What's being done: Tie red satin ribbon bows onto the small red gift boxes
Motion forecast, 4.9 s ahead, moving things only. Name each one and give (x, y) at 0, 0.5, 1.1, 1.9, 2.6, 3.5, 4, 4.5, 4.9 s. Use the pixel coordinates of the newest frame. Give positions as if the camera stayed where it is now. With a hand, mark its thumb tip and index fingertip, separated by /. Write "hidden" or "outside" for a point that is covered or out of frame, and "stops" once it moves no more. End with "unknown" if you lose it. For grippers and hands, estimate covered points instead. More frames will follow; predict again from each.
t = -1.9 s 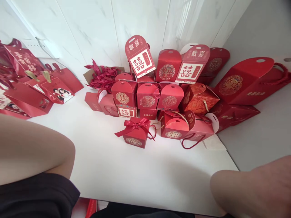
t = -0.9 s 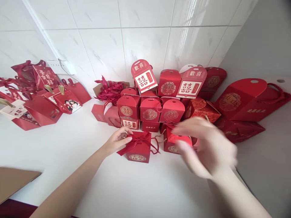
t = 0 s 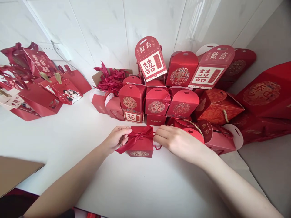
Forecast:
small red gift box with red cord handle and bow: (140, 143) (140, 143) (139, 142) (140, 136) (138, 130) (141, 131) (139, 133) (121, 129) (120, 127)
left hand: (133, 130)/(125, 138) (132, 130)/(125, 137) (132, 129)/(127, 136) (134, 142)/(136, 123) (133, 147)/(133, 120) (126, 130)/(136, 127) unknown
right hand: (159, 139)/(160, 145) (167, 140)/(167, 146) (154, 145)/(148, 137) (153, 150)/(144, 120) (149, 139)/(152, 112) (146, 148)/(153, 125) (150, 145)/(150, 137) (144, 155)/(139, 150) (145, 153)/(139, 144)

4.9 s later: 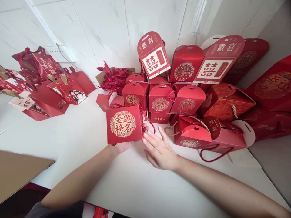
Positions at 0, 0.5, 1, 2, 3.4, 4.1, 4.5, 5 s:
small red gift box with red cord handle and bow: (124, 125) (134, 121) (134, 121) (146, 133) hidden hidden (64, 106) (64, 106)
left hand: (122, 120)/(140, 121) (121, 125)/(143, 123) (123, 126)/(144, 123) (141, 142)/(135, 114) unknown
right hand: (150, 150)/(143, 141) (149, 148)/(151, 132) (149, 148)/(150, 132) (159, 125)/(146, 125) (153, 130)/(146, 130) (146, 135)/(142, 131) (140, 149)/(139, 148) (143, 146)/(141, 146)

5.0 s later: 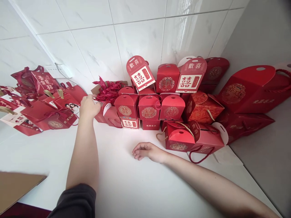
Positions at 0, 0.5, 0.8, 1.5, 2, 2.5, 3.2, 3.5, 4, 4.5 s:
small red gift box with gold rope handle: (180, 138) (180, 138) (175, 137) (149, 146) (144, 138) (143, 142) (144, 146) stops
left hand: (103, 104)/(97, 98) (108, 109)/(94, 101) (100, 100)/(88, 92) (146, 140)/(145, 138) (140, 127)/(149, 126) (146, 134)/(147, 134) (142, 143)/(147, 131) (135, 134)/(141, 128) (102, 93)/(102, 92) (104, 94)/(105, 93)
right hand: (135, 153)/(134, 154) (136, 157)/(135, 157) (176, 135)/(177, 131) (159, 150)/(158, 154) (157, 159)/(153, 150) (161, 153)/(159, 157) (153, 145)/(145, 131) stops

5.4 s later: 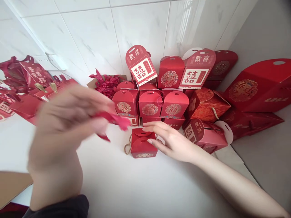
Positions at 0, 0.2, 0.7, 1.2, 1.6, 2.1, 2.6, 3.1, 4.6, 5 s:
red satin ribbon: (111, 121) (139, 139) (149, 135) (152, 137) (150, 133) (147, 137) (154, 149) (151, 164) (152, 164) (151, 175)
left hand: (124, 127)/(124, 115) (150, 141)/(155, 134) (127, 134)/(138, 129) (141, 149)/(147, 135) (143, 135)/(152, 128) (145, 132)/(142, 139) (146, 159)/(145, 163) (139, 189)/(156, 188) (124, 118)/(131, 119) (147, 137)/(154, 140)
right hand: (151, 142)/(143, 131) (150, 150)/(143, 132) (157, 139)/(152, 130) (156, 128)/(154, 133) (155, 128)/(153, 129) (150, 136)/(149, 139) (159, 142)/(162, 153) (156, 151)/(164, 155) outside (158, 125)/(149, 130)

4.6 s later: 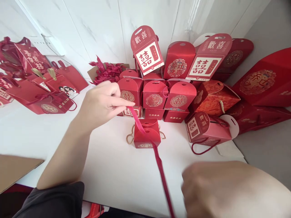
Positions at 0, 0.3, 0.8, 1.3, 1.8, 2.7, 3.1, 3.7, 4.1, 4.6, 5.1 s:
small red gift box with gold rope handle: (146, 134) (146, 134) (147, 135) (145, 136) (146, 136) (144, 138) (144, 139) (144, 139) (145, 138) (150, 140) (153, 140)
red satin ribbon: (156, 153) (155, 162) (179, 111) (183, 133) (186, 153) (180, 159) (178, 159) (170, 153) (168, 155) (170, 156) (171, 155)
left hand: (127, 105)/(135, 107) (152, 125)/(158, 129) (144, 146)/(154, 111) (134, 123)/(151, 126) (142, 129)/(144, 134) (145, 127)/(147, 131) (147, 128)/(144, 130) (150, 124)/(147, 123) (143, 124)/(144, 122) (148, 128)/(148, 124) (151, 124)/(143, 130)
right hand: outside (164, 113)/(153, 119) (244, 93)/(229, 93) unknown

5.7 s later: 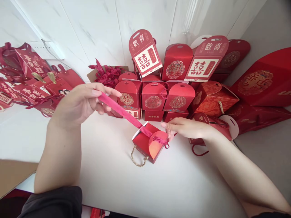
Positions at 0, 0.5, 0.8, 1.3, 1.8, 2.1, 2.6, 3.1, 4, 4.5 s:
small red gift box with gold rope handle: (150, 142) (139, 142) (136, 141) (139, 140) stops
red satin ribbon: (130, 117) (121, 122) (122, 124) (149, 125) (155, 118) (166, 119) (186, 121) (192, 125) (195, 134) (193, 126)
left hand: (104, 96)/(103, 100) (68, 81)/(72, 90) (60, 80)/(69, 92) (97, 72)/(98, 67) (164, 104)/(157, 105) (172, 115)/(164, 112) (178, 126)/(167, 118) (169, 136)/(182, 135) (184, 150)/(183, 144) (180, 131)/(181, 136)
right hand: (162, 126)/(170, 140) (156, 144)/(160, 147) (163, 130)/(158, 121) (176, 102)/(171, 102) (172, 102)/(170, 92) (176, 125)/(175, 99) (176, 140)/(177, 107) (174, 142)/(174, 104) (177, 148)/(174, 110) (176, 139)/(173, 106)

